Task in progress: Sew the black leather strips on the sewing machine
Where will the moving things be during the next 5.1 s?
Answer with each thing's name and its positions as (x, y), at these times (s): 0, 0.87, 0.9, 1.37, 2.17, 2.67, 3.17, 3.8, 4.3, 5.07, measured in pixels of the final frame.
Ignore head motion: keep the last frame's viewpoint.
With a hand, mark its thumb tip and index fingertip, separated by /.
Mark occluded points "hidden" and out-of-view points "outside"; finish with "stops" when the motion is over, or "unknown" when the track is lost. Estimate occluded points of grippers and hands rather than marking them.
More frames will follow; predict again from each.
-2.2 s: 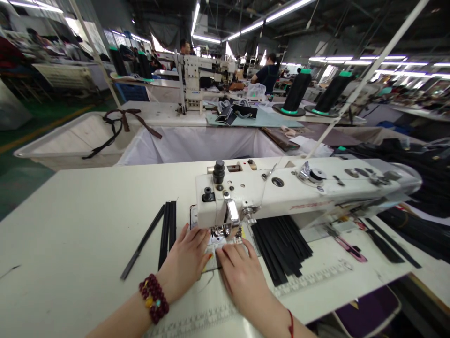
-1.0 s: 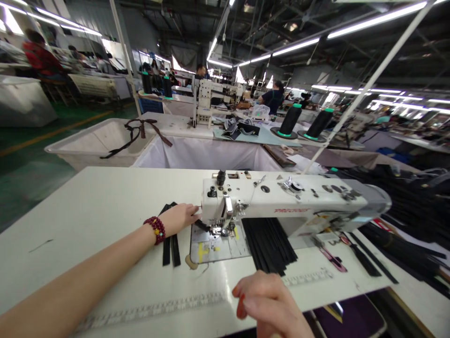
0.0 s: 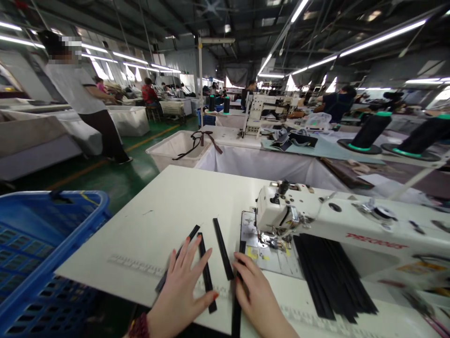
black leather strip: (239, 289) (236, 277) (239, 282) (260, 274) (261, 267) (260, 267) (261, 268) (260, 251) (258, 244) (257, 238)
black leather strip: (179, 255) (178, 226) stops
black leather strip: (207, 272) (188, 223) stops
left hand: (209, 284)/(213, 253) (229, 257)/(230, 256) (239, 261)/(238, 263) (264, 250)/(257, 258) (253, 260)/(258, 247) (253, 259)/(258, 248) (254, 259)/(259, 246) (254, 249)/(255, 242) (254, 249)/(255, 246) (257, 227)/(256, 233)
right hand: (240, 276)/(229, 260) (242, 282)/(232, 253) (248, 288)/(238, 258) (269, 320)/(259, 304) (267, 290)/(259, 283) (263, 300)/(258, 288) (269, 308)/(261, 293) (257, 274)/(259, 263) (260, 256)/(257, 246) (314, 288)/(313, 292)

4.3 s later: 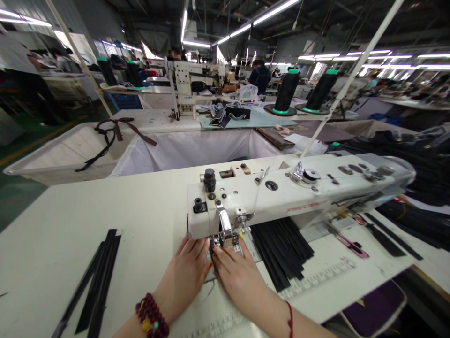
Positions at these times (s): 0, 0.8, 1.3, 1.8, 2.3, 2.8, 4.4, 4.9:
black leather strip: (212, 250) (211, 245) (153, 253) stops
black leather strip: hidden (263, 250) (260, 254) (217, 282) (216, 273) (220, 283) (213, 252) (210, 241)
left hand: (208, 260)/(210, 253) (205, 233)/(208, 238) (197, 272)/(209, 257) (197, 280)/(210, 261) (206, 272)/(212, 253) (210, 279)/(216, 259) (207, 259)/(210, 250) (204, 246)/(209, 245)
right hand: (216, 266)/(211, 255) (272, 270)/(272, 274) (287, 280)/(281, 279) unknown

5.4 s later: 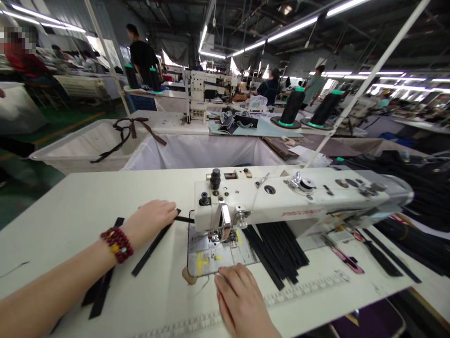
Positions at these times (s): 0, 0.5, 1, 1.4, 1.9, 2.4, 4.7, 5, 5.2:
black leather strip: (210, 259) (211, 289) (212, 277) (213, 278) (214, 280) (212, 260) (165, 243) stops
black leather strip: hidden hidden hidden hidden hidden hidden (213, 287) (212, 284) (212, 270)
right hand: (225, 290)/(215, 281) (218, 331)/(207, 317) (220, 315)/(211, 306) (221, 315)/(210, 303) outside/(213, 317) (209, 303)/(210, 286) unknown

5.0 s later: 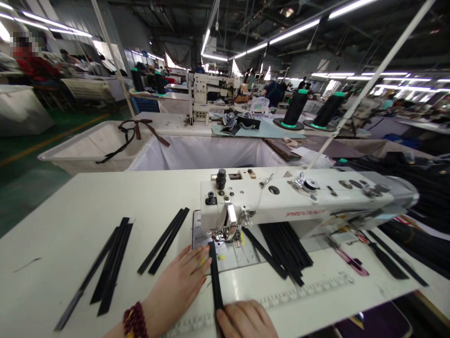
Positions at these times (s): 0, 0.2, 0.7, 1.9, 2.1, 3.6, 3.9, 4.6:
black leather strip: (216, 282) (216, 268) (216, 267) (216, 256) (214, 250) hidden (184, 199) (215, 277)
left hand: (202, 273)/(214, 260) (205, 270)/(215, 253) (204, 264)/(214, 249) (206, 258)/(213, 246) (207, 257)/(211, 247) unknown

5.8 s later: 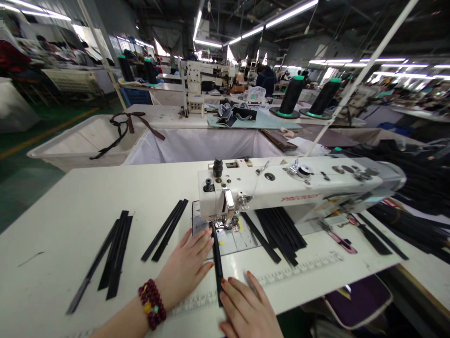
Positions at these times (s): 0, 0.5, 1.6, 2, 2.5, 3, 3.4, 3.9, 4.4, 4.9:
black leather strip: (218, 264) (216, 249) (213, 239) (201, 230) (186, 220) stops
black leather strip: (261, 238) (261, 238) (261, 238) (260, 235) (229, 284) (212, 261) (214, 251) (215, 250) (217, 256) (215, 242)
left hand: (212, 261)/(216, 244) (209, 246)/(212, 233) (209, 242)/(210, 236) (205, 221)/(211, 223) (192, 282)/(210, 263) (204, 256)/(212, 243) (208, 247)/(213, 234) (208, 246)/(215, 232) (208, 257)/(215, 243) (210, 244)/(212, 234)
right hand: (217, 317)/(218, 298) (215, 287)/(217, 274) (218, 239)/(211, 233) (277, 253)/(271, 250) unknown

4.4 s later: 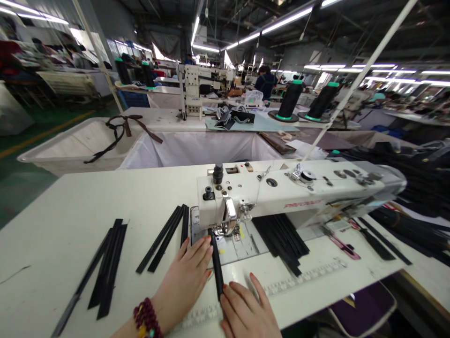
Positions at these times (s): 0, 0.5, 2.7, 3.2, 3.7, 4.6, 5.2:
black leather strip: (217, 267) (215, 252) (186, 215) (220, 284) (216, 268) (218, 274) (217, 259)
left hand: (208, 267)/(215, 251) (210, 253)/(212, 241) (169, 209)/(171, 215) (208, 262)/(208, 262) (210, 266)/(214, 245) (213, 278)/(216, 252) (210, 260)/(211, 241)
right hand: (220, 311)/(218, 299) (220, 280)/(215, 274) (235, 291)/(224, 284) (228, 320)/(217, 309) (226, 302)/(216, 296) (225, 317)/(220, 309) (216, 304)/(218, 287)

